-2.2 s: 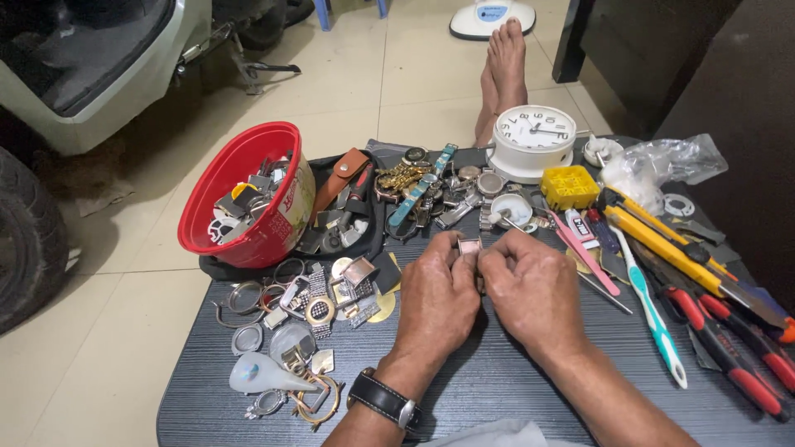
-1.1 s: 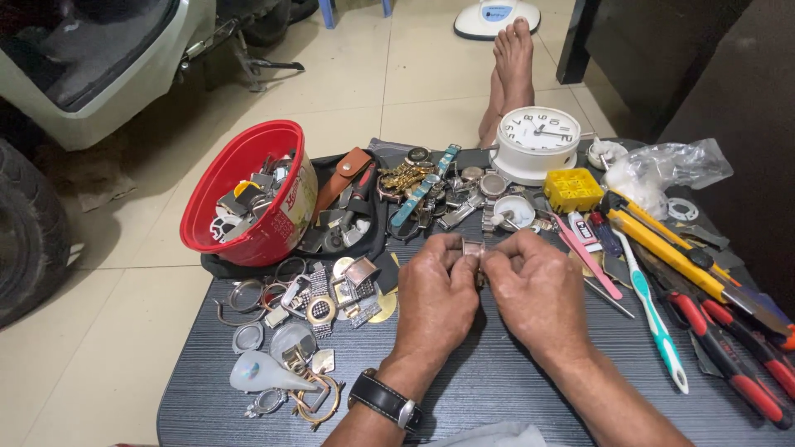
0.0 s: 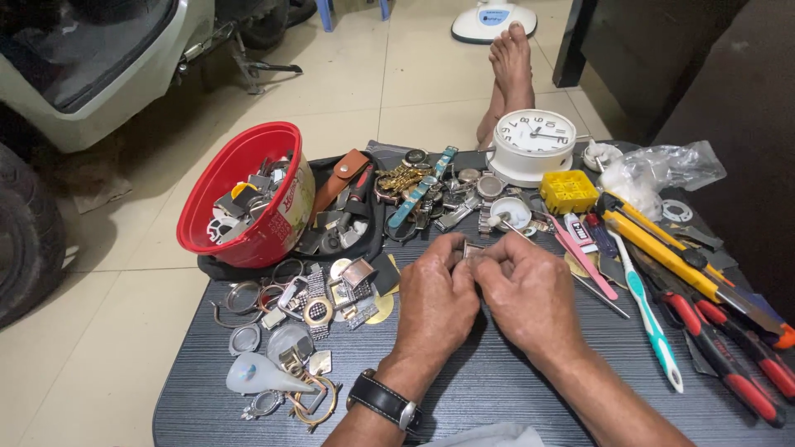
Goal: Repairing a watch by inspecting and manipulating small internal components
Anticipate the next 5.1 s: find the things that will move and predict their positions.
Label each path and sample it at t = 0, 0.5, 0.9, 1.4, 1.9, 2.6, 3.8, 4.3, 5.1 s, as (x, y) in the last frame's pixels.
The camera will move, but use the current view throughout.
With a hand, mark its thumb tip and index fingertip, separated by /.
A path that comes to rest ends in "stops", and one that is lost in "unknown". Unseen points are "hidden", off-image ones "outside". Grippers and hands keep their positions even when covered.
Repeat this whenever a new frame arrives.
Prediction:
right hand: (479, 266)/(476, 268) (482, 261)/(481, 265) (479, 264)/(479, 266) (479, 264)/(480, 273) (481, 261)/(484, 272) (484, 258)/(479, 264) (485, 273)/(486, 279) (485, 268)/(484, 275) (483, 270)/(488, 282)

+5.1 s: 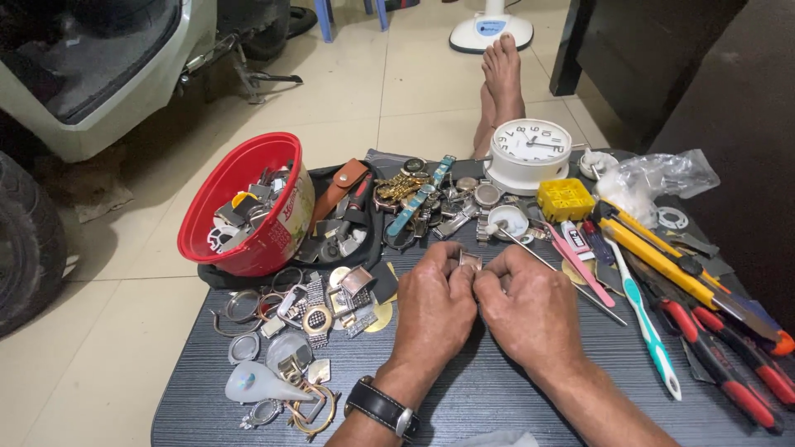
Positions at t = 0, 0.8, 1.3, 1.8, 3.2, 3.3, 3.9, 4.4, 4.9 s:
small rectangular metal watch case: (470, 261) (469, 261) (470, 260) (470, 261) (458, 256) (463, 259) (452, 256) (462, 262) (461, 264)
left hand: (466, 268)/(462, 255) (466, 271)/(467, 251) (468, 273)/(469, 251) (469, 273)/(468, 254) (459, 266)/(452, 247) (464, 272)/(458, 252) (452, 266)/(443, 239) (449, 261)/(442, 244) (452, 263)/(467, 257)
right hand: (484, 279)/(489, 291) (489, 275)/(488, 281) (485, 279)/(484, 284) (486, 281)/(484, 285) (484, 279)/(481, 283) (485, 270)/(481, 273) (475, 275)/(477, 280) (484, 277)/(482, 286) (483, 278)/(483, 286)

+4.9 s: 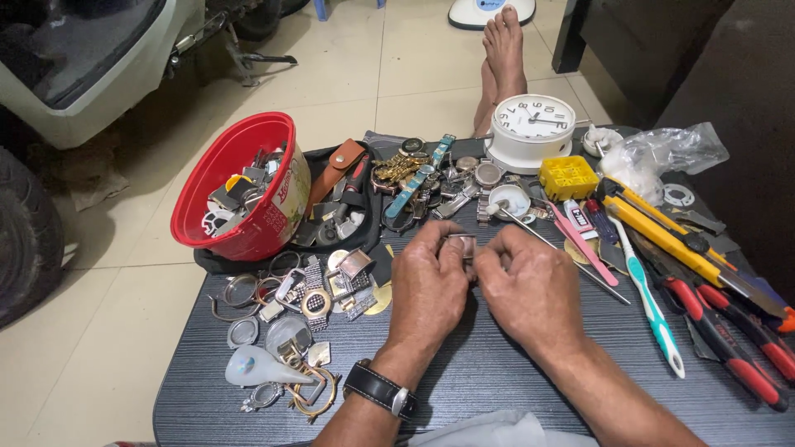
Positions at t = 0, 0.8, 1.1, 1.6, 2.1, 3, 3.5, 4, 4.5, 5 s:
small rectangular metal watch case: (462, 245) (467, 245) (470, 248) (471, 249) (470, 247) (471, 250) stops
right hand: (485, 258)/(485, 267) (485, 257)/(483, 268) (485, 263)/(485, 274) (483, 261)/(483, 273) (485, 260)/(483, 270) (485, 264)/(485, 275) (486, 262)/(488, 273) (487, 264)/(493, 281) (488, 266)/(492, 279) (490, 264)/(489, 275)

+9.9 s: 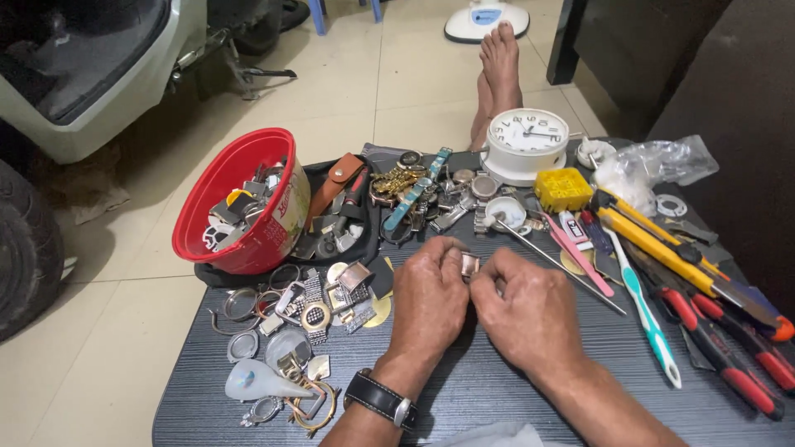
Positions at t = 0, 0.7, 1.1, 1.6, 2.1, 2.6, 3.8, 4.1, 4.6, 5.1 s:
small rectangular metal watch case: (470, 264) (470, 268) (467, 267) (468, 263) (477, 249) (471, 258) stops
left hand: (454, 257)/(462, 253) (458, 258)/(465, 256) (453, 256)/(461, 252) (447, 255)/(465, 251) (464, 256)/(468, 251) (460, 271)/(453, 235) (465, 264)/(468, 245) stops
right hand: (484, 282)/(486, 294) (488, 282)/(490, 291) (484, 288)/(490, 300) (489, 275)/(486, 282) (485, 263)/(481, 268) (484, 274)/(483, 279) (484, 280)/(485, 285) (486, 276)/(486, 283) (490, 275)/(490, 283) (487, 274)/(492, 287)

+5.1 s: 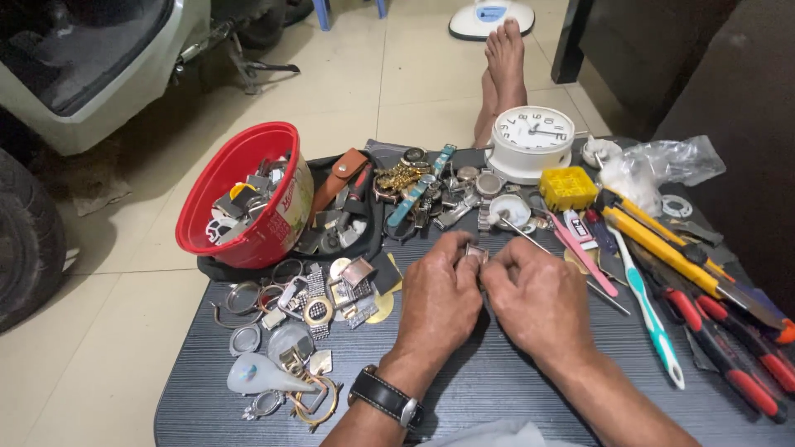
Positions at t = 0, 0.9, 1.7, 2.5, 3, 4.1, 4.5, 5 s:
left hand: (471, 260)/(472, 242) (472, 260)/(474, 243) (469, 259)/(472, 240) (466, 259)/(467, 239) (471, 260)/(471, 244) (457, 252)/(467, 246) (458, 252)/(465, 249) (465, 258)/(471, 253)

